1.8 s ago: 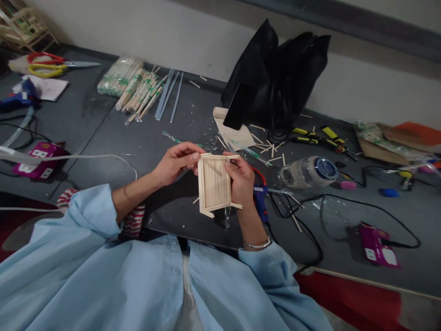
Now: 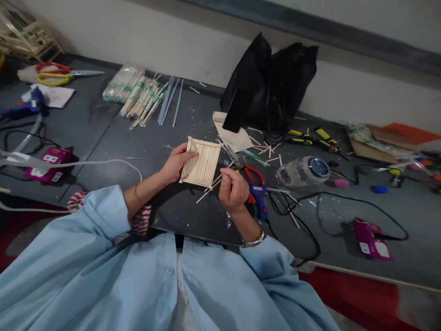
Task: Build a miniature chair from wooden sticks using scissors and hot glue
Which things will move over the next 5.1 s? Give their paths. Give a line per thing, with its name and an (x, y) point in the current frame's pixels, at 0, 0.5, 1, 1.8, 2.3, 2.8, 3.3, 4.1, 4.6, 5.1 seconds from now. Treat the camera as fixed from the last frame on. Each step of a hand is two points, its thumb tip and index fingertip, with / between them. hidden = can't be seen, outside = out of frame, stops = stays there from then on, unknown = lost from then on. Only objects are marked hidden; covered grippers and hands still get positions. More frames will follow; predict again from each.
wooden stick chair frame: (201, 164) (206, 170) (200, 176) (188, 194) (190, 193) (203, 179) (195, 196) (191, 198) (186, 186) (185, 182)
left hand: (199, 153)/(197, 148) (203, 160)/(202, 154) (205, 158)/(203, 158) (204, 184)/(200, 182) (203, 183)/(204, 181) (203, 169)/(209, 161) (205, 188)/(210, 175) (186, 181)/(184, 176) (180, 172)/(179, 174) (186, 166)/(187, 167)
right hand: (226, 176)/(221, 167) (224, 166)/(230, 154) (224, 167)/(224, 162) (208, 175)/(207, 179) (228, 165)/(226, 176) unknown

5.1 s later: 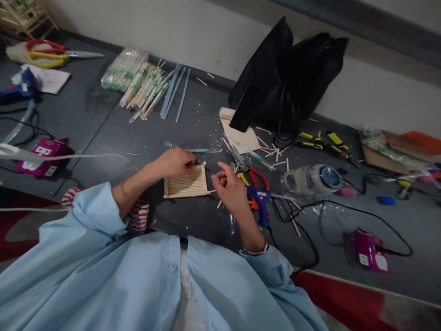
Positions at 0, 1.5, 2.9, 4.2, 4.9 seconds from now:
wooden stick chair frame: (186, 182) (191, 180) (190, 180) (195, 170) (194, 172)
blue hot glue gun: (260, 200) (260, 200) (260, 200) (259, 199) (265, 187)
left hand: (188, 166)/(189, 166) (171, 165)/(176, 163) (174, 164)/(178, 158) (182, 169)/(170, 175) (190, 156)/(200, 144)
right hand: (214, 176)/(216, 163) (221, 165)/(216, 158) (211, 166)/(210, 161) (253, 204)/(268, 193) (262, 199)/(274, 185)

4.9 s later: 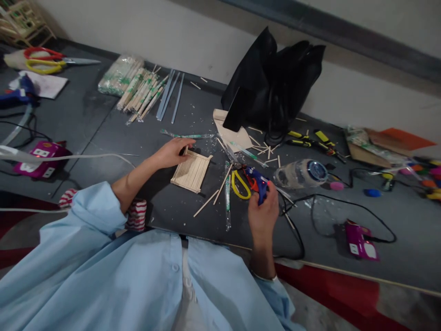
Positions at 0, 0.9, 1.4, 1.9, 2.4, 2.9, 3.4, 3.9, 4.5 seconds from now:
wooden stick chair frame: (191, 171) (191, 160) (194, 160) (196, 164) (196, 165) (204, 158) stops
left hand: (186, 156)/(195, 144) (174, 155)/(173, 156) (177, 161)/(174, 165) (174, 148)/(173, 152) (179, 151)/(181, 153) (186, 143)/(189, 137) (187, 139)/(188, 135) (192, 145)/(192, 136) (190, 147)/(189, 141)
right hand: (256, 194)/(267, 180) (206, 192)/(204, 184) (210, 174)/(210, 168) (211, 176)/(210, 174) (212, 175)/(211, 176) (228, 169)/(225, 168) stops

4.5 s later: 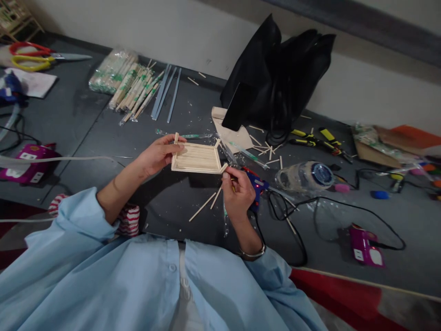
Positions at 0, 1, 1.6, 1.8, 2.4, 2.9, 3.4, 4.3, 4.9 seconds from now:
wooden stick chair frame: (197, 158) (204, 159) (205, 154) (211, 160) (205, 181) (190, 184) (198, 150) (196, 154) (195, 154)
long wooden stick: (202, 207) (202, 207) (202, 207) (202, 207) (202, 207) (202, 207) (202, 207) (194, 208) (193, 163)
left hand: (185, 148)/(185, 142) (195, 158)/(189, 142) (192, 153)/(187, 139) (196, 165)/(193, 144) (178, 187)/(201, 154) (185, 169)/(187, 165) (187, 150)/(180, 147) (177, 169)/(183, 164) (172, 166)/(179, 158)
right hand: (226, 173)/(223, 169) (232, 172)/(230, 173) (225, 174)/(221, 174) (221, 174)/(217, 176) (222, 174)/(215, 176) (209, 178)/(206, 184) (253, 179)/(257, 175) (209, 203)/(208, 204) (216, 172)/(211, 165)

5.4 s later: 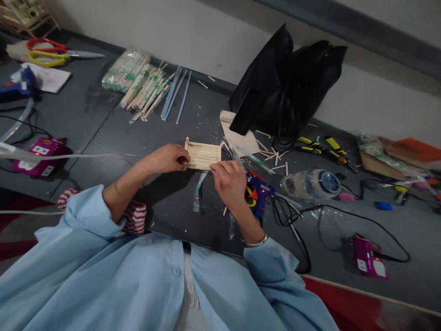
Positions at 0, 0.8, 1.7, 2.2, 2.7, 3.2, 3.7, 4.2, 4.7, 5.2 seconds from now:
long wooden stick: (201, 164) (202, 163) (204, 163) (205, 163) (201, 166) (200, 166) (213, 172) stops
left hand: (183, 166)/(188, 163) (186, 164)/(189, 166) (186, 164)/(188, 167) (187, 164)/(187, 167) (181, 163)/(182, 166) (180, 162)/(181, 165) (208, 175)/(207, 171) stops
right hand: (212, 169)/(209, 167) (211, 169)/(207, 166) (218, 169)/(214, 166) (224, 172)/(217, 168) (219, 173)/(214, 173) (217, 173)/(212, 174) (217, 174)/(211, 174) (217, 174)/(211, 174) (216, 174)/(210, 174) (226, 173)/(225, 158)

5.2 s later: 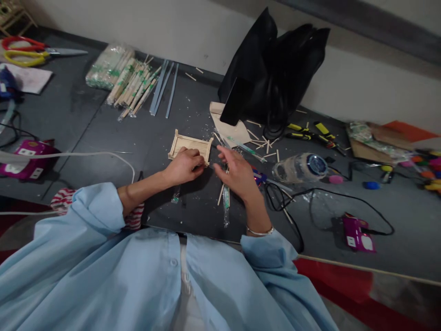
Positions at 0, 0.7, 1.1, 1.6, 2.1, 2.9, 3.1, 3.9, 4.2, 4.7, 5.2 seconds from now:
blue hot glue gun: (258, 178) (250, 176) (304, 177) (324, 168) (322, 164) stops
red and yellow scissors: (233, 161) (233, 161) (233, 161) (233, 161) (236, 168) (235, 167) (213, 167) (210, 168) (211, 171) stops
long wooden stick: (205, 164) (203, 168) (203, 168) (200, 162) (199, 162) (196, 153) (196, 152) (199, 157) stops
left hand: (202, 165)/(200, 166) (204, 168)/(203, 171) (203, 169)/(202, 171) (203, 163)/(202, 165) (202, 162)/(202, 163) (196, 150)/(196, 155) (195, 149)/(195, 152) (200, 159)/(200, 161) (202, 161)/(201, 163) stops
right hand: (218, 163)/(215, 149) (247, 178)/(253, 166) (289, 177)/(309, 162) (319, 158)/(328, 146) (243, 180)/(246, 164) (220, 182)/(228, 159) (205, 176)/(211, 157) (209, 174)/(205, 159) (213, 177)/(205, 163) stops

